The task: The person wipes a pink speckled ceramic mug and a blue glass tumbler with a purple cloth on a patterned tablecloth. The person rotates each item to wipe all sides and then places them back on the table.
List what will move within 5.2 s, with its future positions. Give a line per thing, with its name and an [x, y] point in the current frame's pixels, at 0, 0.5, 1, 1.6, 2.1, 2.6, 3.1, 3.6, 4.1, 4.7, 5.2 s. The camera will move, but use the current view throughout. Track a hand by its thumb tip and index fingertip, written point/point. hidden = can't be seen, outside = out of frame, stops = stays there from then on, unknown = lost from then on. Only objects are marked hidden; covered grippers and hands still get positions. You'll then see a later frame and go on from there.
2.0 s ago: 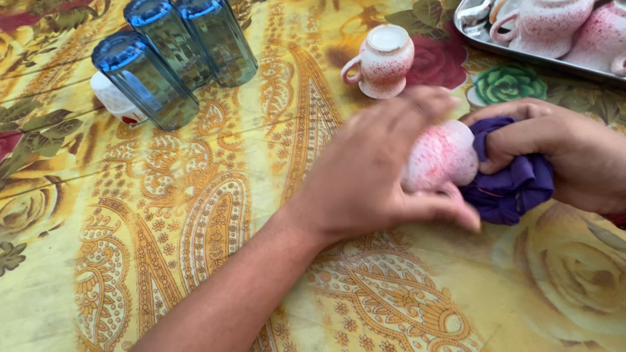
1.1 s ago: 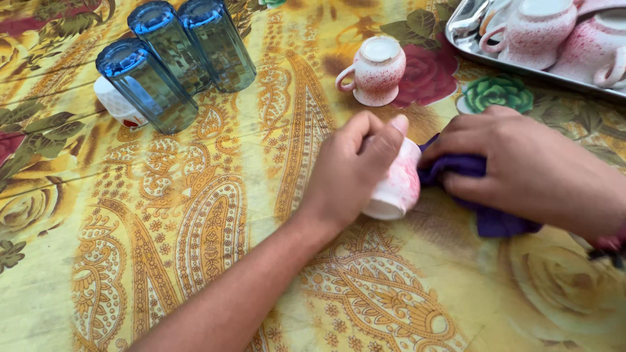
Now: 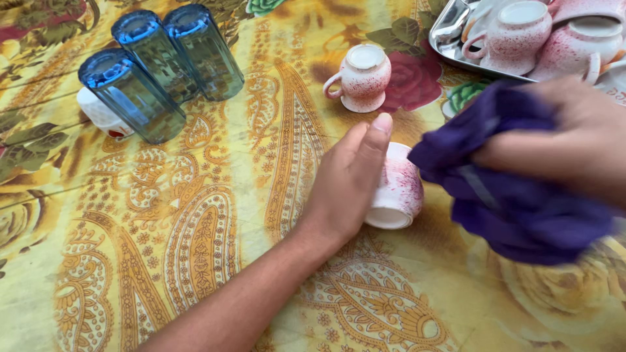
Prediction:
pink speckled ceramic mug: [393, 187] [397, 192] [374, 151] [373, 135] [411, 143] [445, 169] [408, 153] [397, 144] [415, 164] [402, 171] [399, 182]
purple cloth: [514, 176] [436, 184] [425, 141] [418, 145] [455, 145] [480, 157] [453, 148] [452, 154] [459, 162] [481, 152] [460, 162]
left hand: [385, 119]/[378, 162] [402, 128]/[391, 164] [331, 81]/[379, 102] [386, 142]/[400, 122] [432, 192]/[424, 148] [424, 209]/[477, 194] [413, 193]/[423, 179] [407, 187]/[389, 180] [369, 174]/[395, 168] [415, 225]/[400, 129] [428, 218]/[408, 118]
right hand: [470, 152]/[450, 143] [419, 155]/[423, 125] [417, 192]/[397, 130] [399, 171]/[393, 125] [445, 117]/[431, 98] [459, 128]/[437, 120] [430, 131]/[419, 107] [437, 136]/[427, 110] [450, 165]/[442, 128] [451, 129]/[466, 134] [457, 206]/[416, 150]

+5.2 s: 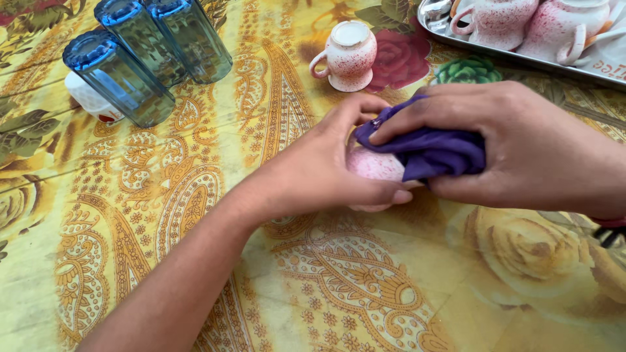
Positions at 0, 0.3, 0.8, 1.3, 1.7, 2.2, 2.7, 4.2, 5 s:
pink speckled ceramic mug: [375, 168] [361, 150] [331, 148] [344, 152] [338, 159] [356, 166] [347, 162] [352, 178] [376, 125]
purple cloth: [428, 147] [424, 124] [387, 183] [392, 188] [389, 202] [409, 219] [451, 145] [406, 208] [422, 181]
left hand: [400, 202]/[384, 106] [373, 173]/[352, 75] [314, 93]/[348, 100] [321, 95]/[358, 102] [316, 104]/[352, 101] [319, 128]/[359, 98] [363, 115]/[374, 129] [386, 91]/[357, 152] [397, 142]/[358, 63]
right hand: [427, 189]/[386, 136] [410, 150]/[402, 112] [385, 210]/[362, 158] [386, 213]/[358, 178] [383, 232]/[342, 194] [379, 210]/[373, 208] [393, 204]/[389, 197] [409, 229]/[394, 211] [399, 175]/[390, 172]

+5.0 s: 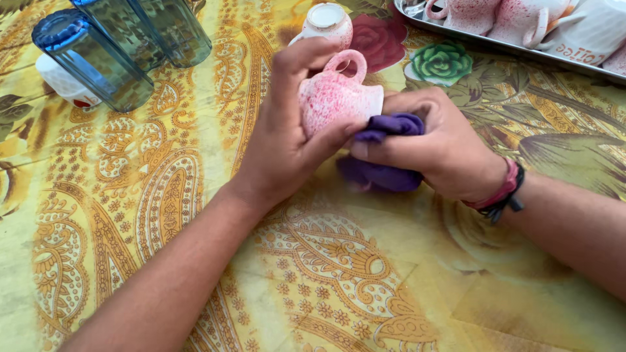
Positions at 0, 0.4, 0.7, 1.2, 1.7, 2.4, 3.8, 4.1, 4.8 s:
pink speckled ceramic mug: [337, 103] [342, 99] [352, 108] [344, 119] [352, 130] [360, 145] [372, 150] [367, 145] [367, 125]
purple cloth: [384, 156] [405, 117] [434, 76] [376, 126] [392, 126] [410, 120] [415, 97] [406, 114] [403, 117]
left hand: [354, 116]/[321, 47] [314, 68]/[344, 50] [373, 141]/[332, 76] [373, 158]/[348, 62] [382, 167]/[366, 83] [372, 128]/[364, 100] [385, 140]/[372, 121] [380, 133]/[361, 113] [384, 115]/[370, 99]
right hand: [363, 151]/[357, 150] [382, 90]/[376, 99] [421, 56]/[417, 40] [372, 141]/[369, 117] [384, 131]/[359, 91] [392, 117]/[364, 88] [399, 85]/[394, 66] [381, 115]/[378, 102] [378, 111]/[386, 90]

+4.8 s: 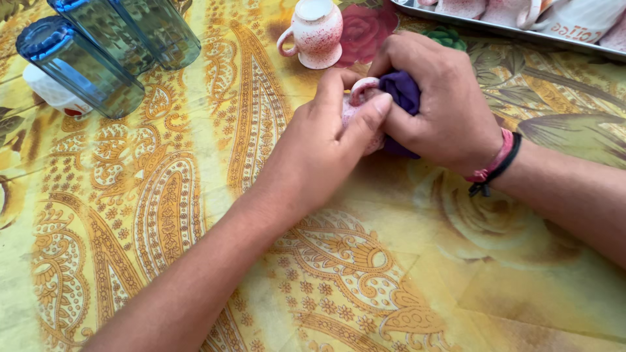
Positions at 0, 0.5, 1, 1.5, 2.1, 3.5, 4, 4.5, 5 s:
pink speckled ceramic mug: [362, 115] [354, 114] [348, 113] [350, 118] [375, 139] [382, 195] [379, 180] [326, 75] [299, 104]
purple cloth: [399, 106] [354, 108] [419, 80] [401, 96] [444, 57] [396, 113] [399, 112] [442, 21] [339, 113]
left hand: [379, 104]/[364, 89] [313, 57]/[360, 61] [333, 98]/[339, 71] [325, 85]/[334, 78] [397, 179]/[391, 100] [392, 162]/[367, 138] [379, 170]/[381, 128] [292, 64]/[313, 51] [278, 56]/[319, 68]
right hand: [373, 101]/[380, 78] [357, 137]/[343, 78] [405, 21]/[399, 30] [382, 61]/[381, 47] outside [399, 116]/[390, 87] [394, 113]/[374, 94] [410, 61]/outside [338, 157]/[322, 111]

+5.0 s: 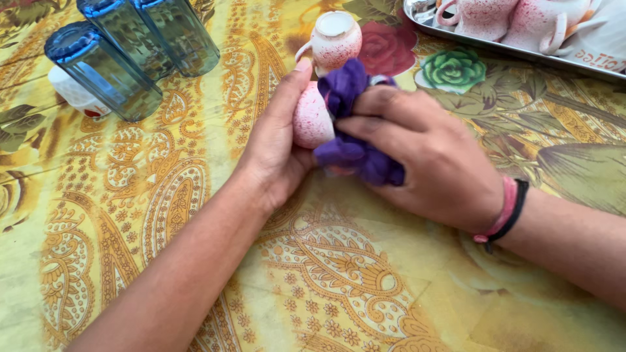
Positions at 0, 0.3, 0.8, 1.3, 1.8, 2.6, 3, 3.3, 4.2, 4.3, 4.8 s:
pink speckled ceramic mug: [315, 115] [330, 123] [326, 103] [327, 141] [338, 134] [340, 127] [343, 127] [345, 115] [336, 134] [340, 133] [350, 154]
purple cloth: [357, 127] [362, 163] [383, 152] [383, 141] [385, 138] [378, 171] [392, 128] [388, 134] [386, 129] [388, 129] [421, 153]
left hand: [297, 67]/[337, 79] [320, 79]/[338, 97] [334, 84]/[336, 87] [319, 47]/[351, 78] [356, 105]/[357, 106] [333, 68]/[361, 90] [334, 79]/[351, 133] [339, 85]/[367, 95] [341, 84]/[356, 98] [336, 89]/[356, 99] [366, 150]/[361, 120]
right hand: [353, 171]/[340, 125] [376, 194]/[334, 141] [387, 181]/[354, 150] [397, 174]/[356, 164] [400, 171]/[360, 163] [385, 188]/[358, 166] [399, 168]/[379, 155] [376, 170]/[355, 143] [393, 167]/[372, 161] [400, 168]/[366, 158] [394, 156]/[387, 153]

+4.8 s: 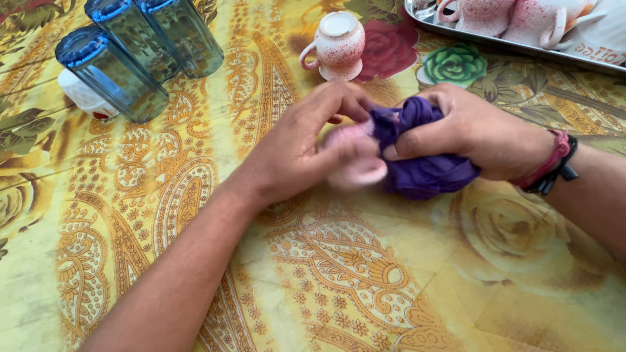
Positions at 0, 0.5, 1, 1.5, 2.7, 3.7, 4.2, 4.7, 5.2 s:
pink speckled ceramic mug: [352, 154] [341, 120] [337, 118] [346, 138] [358, 155] [365, 150] [352, 127] [348, 131] [379, 118]
purple cloth: [423, 152] [437, 75] [380, 120] [398, 142] [385, 132] [406, 132] [403, 137] [408, 107] [429, 113]
left hand: [369, 150]/[362, 120] [323, 70]/[336, 89] [346, 89]/[330, 101] [332, 112]/[340, 106] [338, 84]/[359, 93] [365, 112]/[375, 104] [362, 101]/[357, 75] [325, 90]/[338, 84] [374, 112]/[389, 90]
right hand: [396, 156]/[389, 153] [426, 84]/[421, 31] [371, 147]/[377, 112] [399, 137]/[382, 111] [375, 145]/[368, 99] [382, 125]/[386, 103] [380, 140]/[382, 115] [399, 116]/[390, 88] [402, 66]/[395, 75]

